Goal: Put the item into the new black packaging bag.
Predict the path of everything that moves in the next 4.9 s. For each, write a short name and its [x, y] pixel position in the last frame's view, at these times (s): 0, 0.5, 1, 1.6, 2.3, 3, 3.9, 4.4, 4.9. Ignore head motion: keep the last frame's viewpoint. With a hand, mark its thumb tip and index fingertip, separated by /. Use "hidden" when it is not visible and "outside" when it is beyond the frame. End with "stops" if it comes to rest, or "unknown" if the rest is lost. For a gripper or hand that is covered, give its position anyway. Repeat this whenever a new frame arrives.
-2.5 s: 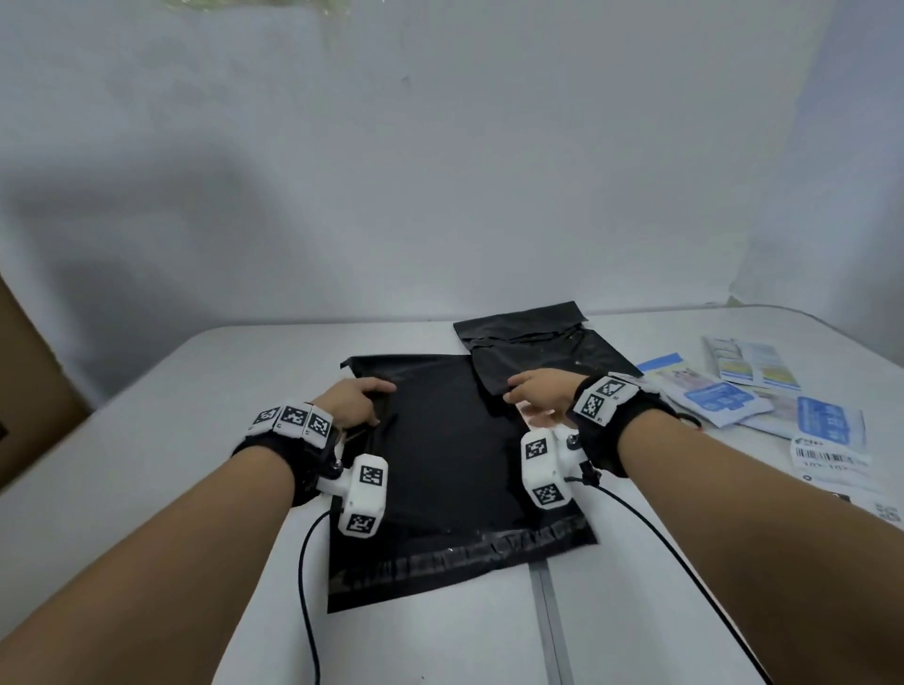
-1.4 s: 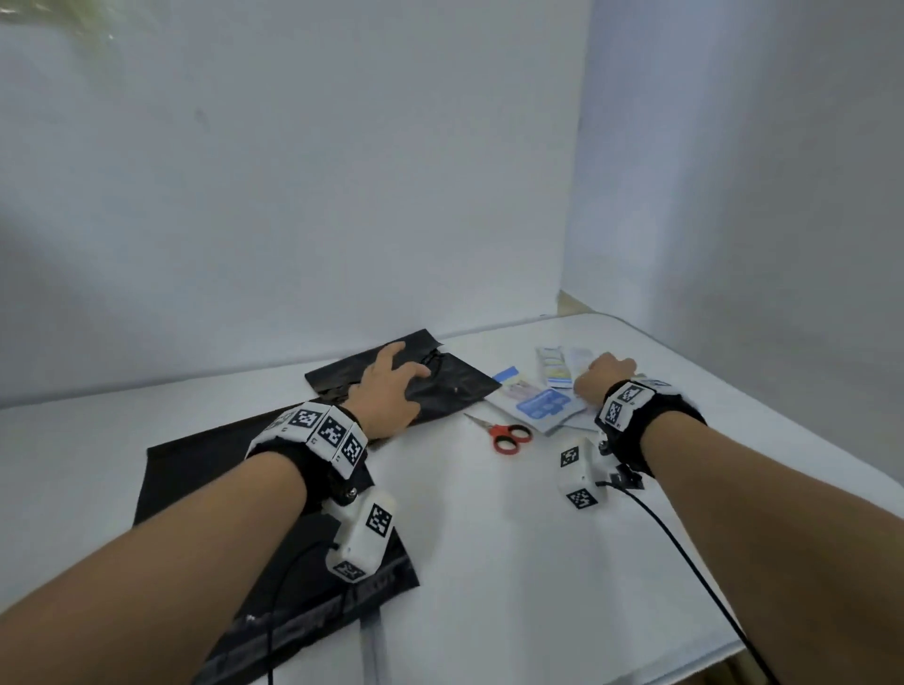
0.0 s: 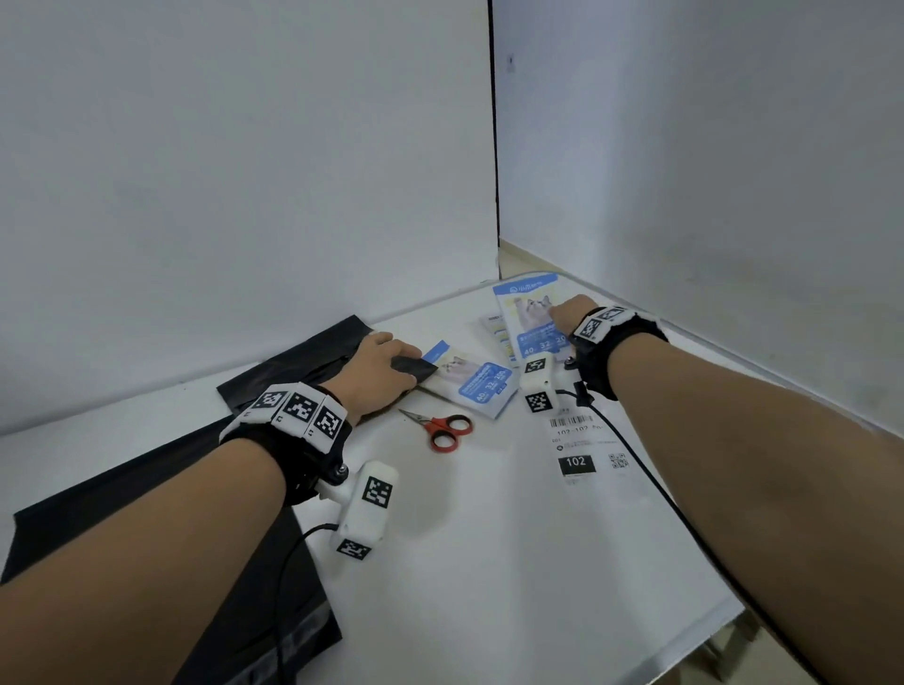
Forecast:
large black mailer bag: [191, 558] [191, 558] [191, 558] [191, 558] [190, 586] [94, 562] [41, 579] [33, 577] [45, 575]
bunch of blue and white packets: [525, 322] [508, 333] [453, 341] [467, 353] [228, 384] [188, 483] [125, 543] [116, 567] [153, 557]
left hand: [411, 378]/[419, 354] [392, 378]/[400, 357] [375, 396]/[386, 376] [330, 451]/[344, 422] [163, 595]/[178, 534] [100, 545]/[89, 533] [85, 630]/[70, 634] [136, 624]/[90, 620] [80, 620]/[93, 606]
right hand: [548, 318]/[561, 309] [520, 336]/[548, 329] [468, 320]/[484, 326] [482, 342]/[496, 343] [266, 374]/[263, 383] [252, 445]/[256, 443] [211, 486]/[204, 483] [193, 518]/[184, 516] [219, 513]/[210, 511]

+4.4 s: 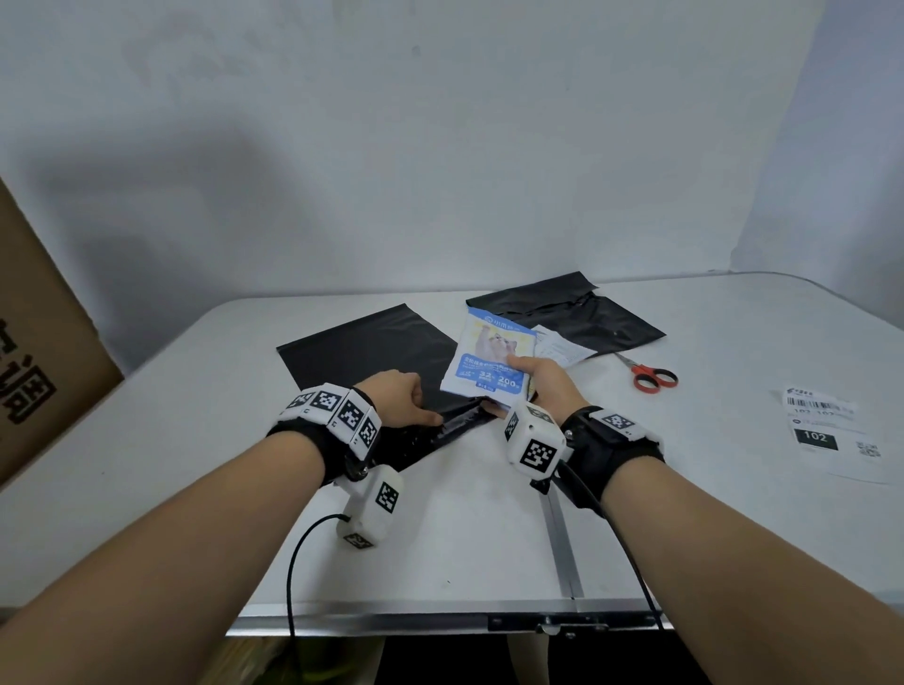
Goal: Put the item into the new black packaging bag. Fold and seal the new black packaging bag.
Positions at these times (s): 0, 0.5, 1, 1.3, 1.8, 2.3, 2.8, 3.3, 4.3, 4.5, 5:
large black mailer bag: [387, 370] [388, 373] [393, 364] [389, 348] [410, 362] [439, 350] [443, 356] [446, 375] [417, 274] [414, 269] [392, 195]
bunch of blue and white packets: [497, 357] [510, 362] [498, 349] [485, 386] [456, 403] [471, 380] [439, 403] hidden hidden hidden hidden
left hand: [443, 418]/[414, 407] [411, 404]/[413, 401] [402, 369]/[418, 354] [404, 367]/[421, 322] [407, 376]/[449, 335] [382, 370]/[412, 334] [401, 385]/[419, 371] [404, 361]/[395, 402] [324, 201]/[330, 206] [308, 159]/[309, 162] [282, 131]/[304, 133]
right hand: [501, 361]/[493, 359] [512, 367]/[504, 364] [503, 343]/[491, 325] [494, 378]/[485, 371] [459, 389]/[461, 407] [485, 366]/[473, 380] [468, 388]/[463, 394] [536, 349]/[525, 353] [538, 172]/[536, 178] [539, 128]/[532, 134] [505, 108]/[500, 123]

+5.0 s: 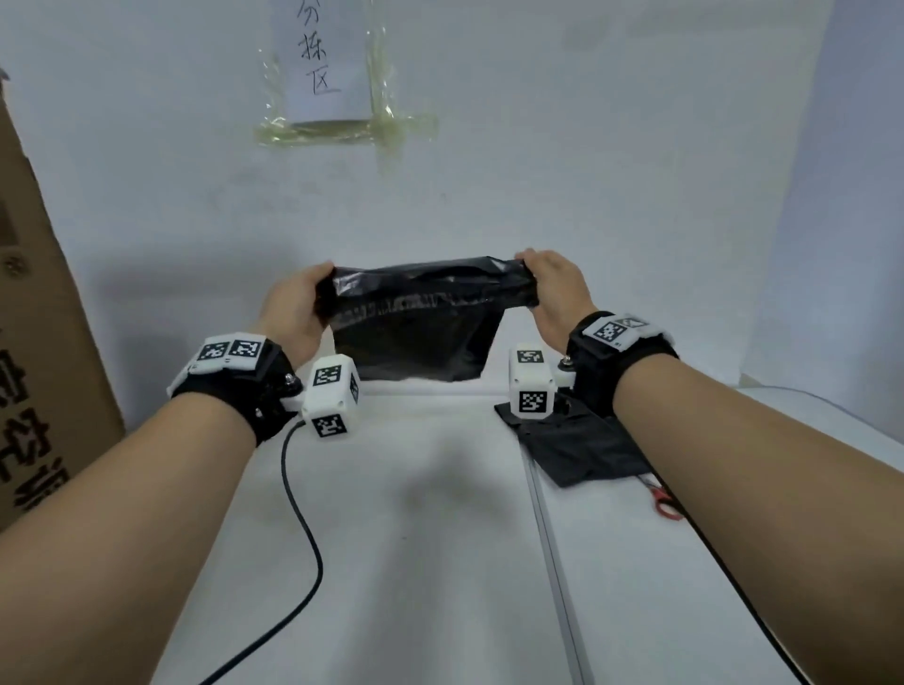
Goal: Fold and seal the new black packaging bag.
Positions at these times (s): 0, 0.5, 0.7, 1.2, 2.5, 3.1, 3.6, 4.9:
large black mailer bag: [421, 319] [456, 494] [454, 504] [459, 498] [462, 498] [455, 506] [463, 515] [463, 515]
clear adhesive liner strip: hidden hidden hidden hidden [584, 560] [487, 573] [447, 601] [474, 472]
left hand: [332, 269]/[351, 273] [381, 543]/[375, 554] [390, 567]/[378, 580] [539, 522]/[537, 521] [579, 562]/[574, 560] [486, 552]/[481, 557] [447, 586]/[441, 594] [478, 475]/[480, 479]
right hand: [524, 254]/[520, 266] [566, 512]/[577, 519] [573, 536]/[590, 548] [575, 544]/[596, 554] [580, 552]/[606, 557] [570, 560]/[597, 564] [493, 531]/[473, 541] [470, 481]/[462, 463]

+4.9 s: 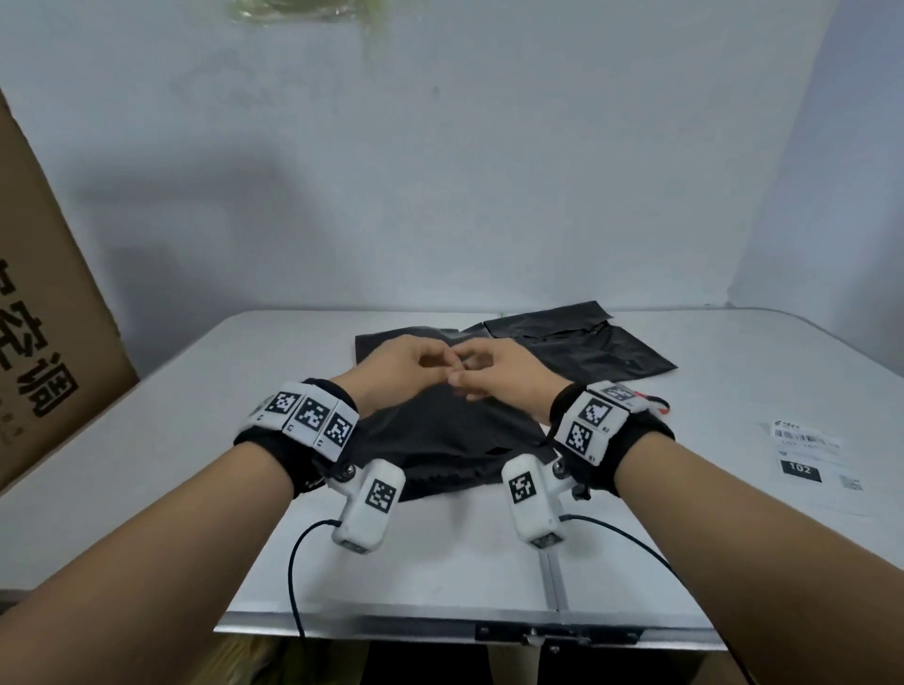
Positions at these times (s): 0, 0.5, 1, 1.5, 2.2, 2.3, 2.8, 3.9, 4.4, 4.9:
large black mailer bag: [445, 412] [445, 412] [445, 412] [445, 412] [445, 412] [445, 412] [440, 412] [441, 389] [437, 393] [443, 406]
clear adhesive liner strip: [455, 370] [523, 319] [580, 313] [556, 310] hidden hidden hidden hidden hidden hidden
left hand: [458, 371]/[460, 375] [491, 302]/[509, 304] [475, 288]/[495, 287] [489, 297]/[510, 295] [424, 361]/[440, 352] [397, 379]/[413, 372] [357, 423]/[377, 414] [362, 426]/[375, 417] [355, 449]/[365, 443] [357, 454]/[361, 452]
right hand: [450, 378]/[444, 363] [548, 320]/[542, 324] [601, 304]/[591, 306] [608, 309]/[598, 310] [543, 386]/[534, 388] [534, 392]/[533, 393] [531, 416]/[523, 404] [542, 427]/[523, 419] [536, 435]/[532, 438] [530, 437]/[532, 440]

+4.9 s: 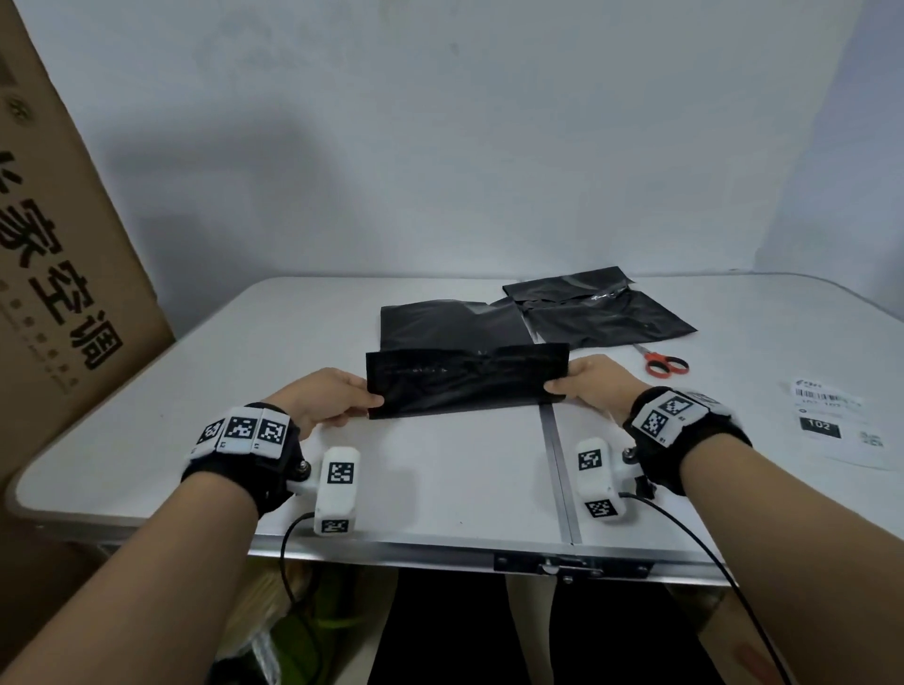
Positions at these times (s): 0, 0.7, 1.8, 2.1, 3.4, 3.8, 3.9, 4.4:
left hand: [382, 403]/[386, 402] [387, 368]/[393, 382] [388, 387]/[377, 403] [390, 387]/[380, 402] [433, 353]/[438, 340] [464, 417]/[468, 390] [444, 417]/[445, 388] [391, 412]/[376, 392]
right hand: [548, 390]/[550, 394] [548, 356]/[560, 379] [544, 375]/[557, 385] [564, 359]/[561, 368] [532, 340]/[525, 332] [520, 375]/[518, 370] [522, 374]/[518, 371] [518, 382]/[516, 372]

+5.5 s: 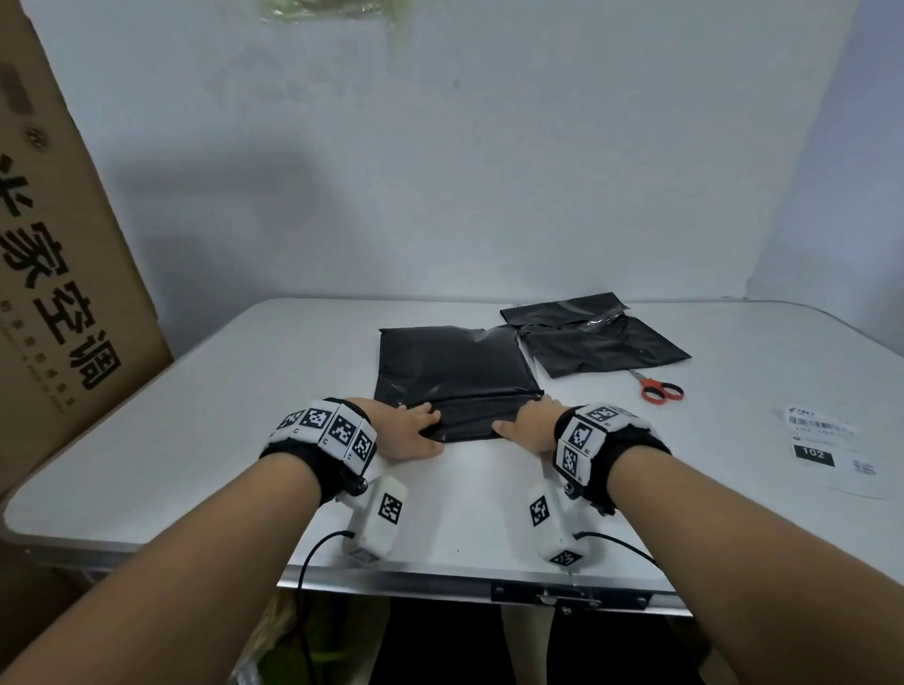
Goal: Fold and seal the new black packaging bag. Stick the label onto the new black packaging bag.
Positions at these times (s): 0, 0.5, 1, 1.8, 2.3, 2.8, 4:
large black mailer bag: [455, 381] [454, 384] [439, 404] [476, 397] [488, 401] stops
white shipping label: [829, 446] [829, 446] [829, 446] [829, 446] [829, 446] [829, 446] [686, 349]
left hand: [443, 446]/[437, 411] [386, 375]/[395, 355] [376, 398]/[373, 405] [467, 421]/[458, 374] [527, 362]/[548, 342] [688, 363]/[704, 358] [684, 328]/[675, 329]
right hand: [497, 413]/[527, 421] [503, 376]/[508, 382] [492, 368]/[480, 368] [467, 425]/[474, 380] [583, 360]/[564, 358] [868, 382]/[830, 365] [723, 326]/[730, 320]

